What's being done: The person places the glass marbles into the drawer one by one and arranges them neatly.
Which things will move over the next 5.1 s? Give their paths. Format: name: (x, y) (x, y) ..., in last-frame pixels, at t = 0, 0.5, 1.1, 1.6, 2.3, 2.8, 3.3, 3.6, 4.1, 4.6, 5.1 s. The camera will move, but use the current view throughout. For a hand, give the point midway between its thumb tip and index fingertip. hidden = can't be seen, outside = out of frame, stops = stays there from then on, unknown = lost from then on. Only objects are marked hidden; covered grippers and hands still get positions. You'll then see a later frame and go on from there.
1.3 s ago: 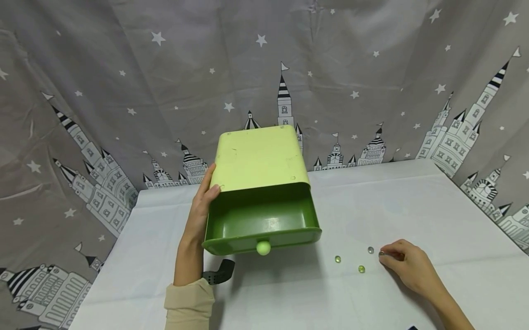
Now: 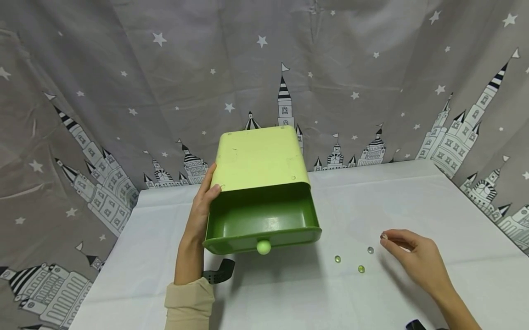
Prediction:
dark glass marble: (384, 237) (386, 231) (368, 226) (338, 215) (292, 207) (285, 202) hidden hidden hidden hidden hidden
right hand: (371, 236) (373, 231) (354, 228) (326, 217) (281, 210) (273, 207) (274, 204) (275, 206) (279, 209) (297, 215) (320, 221)

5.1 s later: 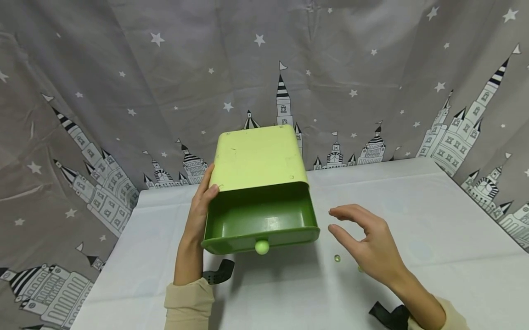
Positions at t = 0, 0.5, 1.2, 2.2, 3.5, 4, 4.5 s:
right hand: (318, 220) (328, 232) (327, 246) (324, 255) stops

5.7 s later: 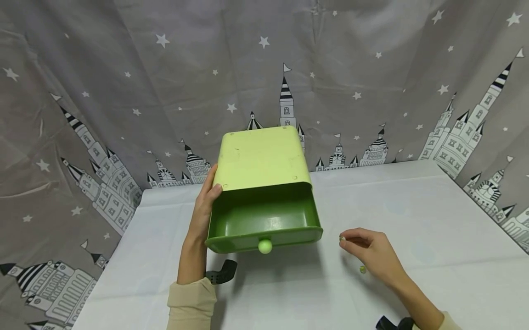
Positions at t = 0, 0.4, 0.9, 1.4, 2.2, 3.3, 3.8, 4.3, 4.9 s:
green glass marble: (342, 238) (351, 233) (349, 228) (346, 221) (311, 200) hidden hidden hidden hidden
right hand: (330, 239) (339, 233) (337, 228) (334, 223) (299, 204) (278, 201) (280, 204) (293, 209) (331, 225)

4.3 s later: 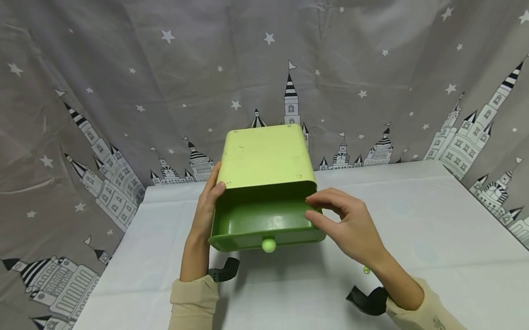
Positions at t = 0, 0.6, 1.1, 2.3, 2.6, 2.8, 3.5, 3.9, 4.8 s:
right hand: (297, 209) (335, 225) (361, 239) (365, 246) (363, 248) stops

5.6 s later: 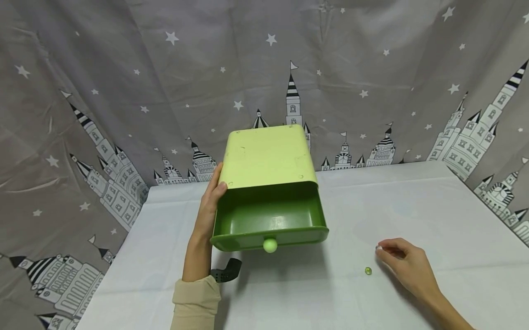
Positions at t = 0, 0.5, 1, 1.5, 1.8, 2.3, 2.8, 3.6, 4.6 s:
clear gray glass marble: (379, 248) (375, 243) (363, 241) (352, 235) (349, 233) (338, 220) (304, 203) hidden hidden
right hand: (366, 247) (363, 243) (350, 241) (341, 235) (338, 234) (328, 221) (295, 208) (293, 207) (310, 214)

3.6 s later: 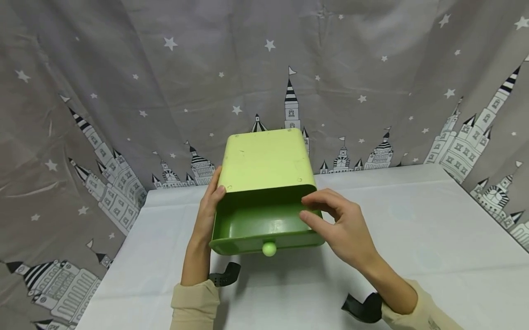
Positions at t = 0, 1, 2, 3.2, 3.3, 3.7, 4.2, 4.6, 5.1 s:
right hand: (292, 210) (309, 217) (332, 239) (348, 255) (348, 255) (349, 259) (353, 269) (353, 275) (354, 275)

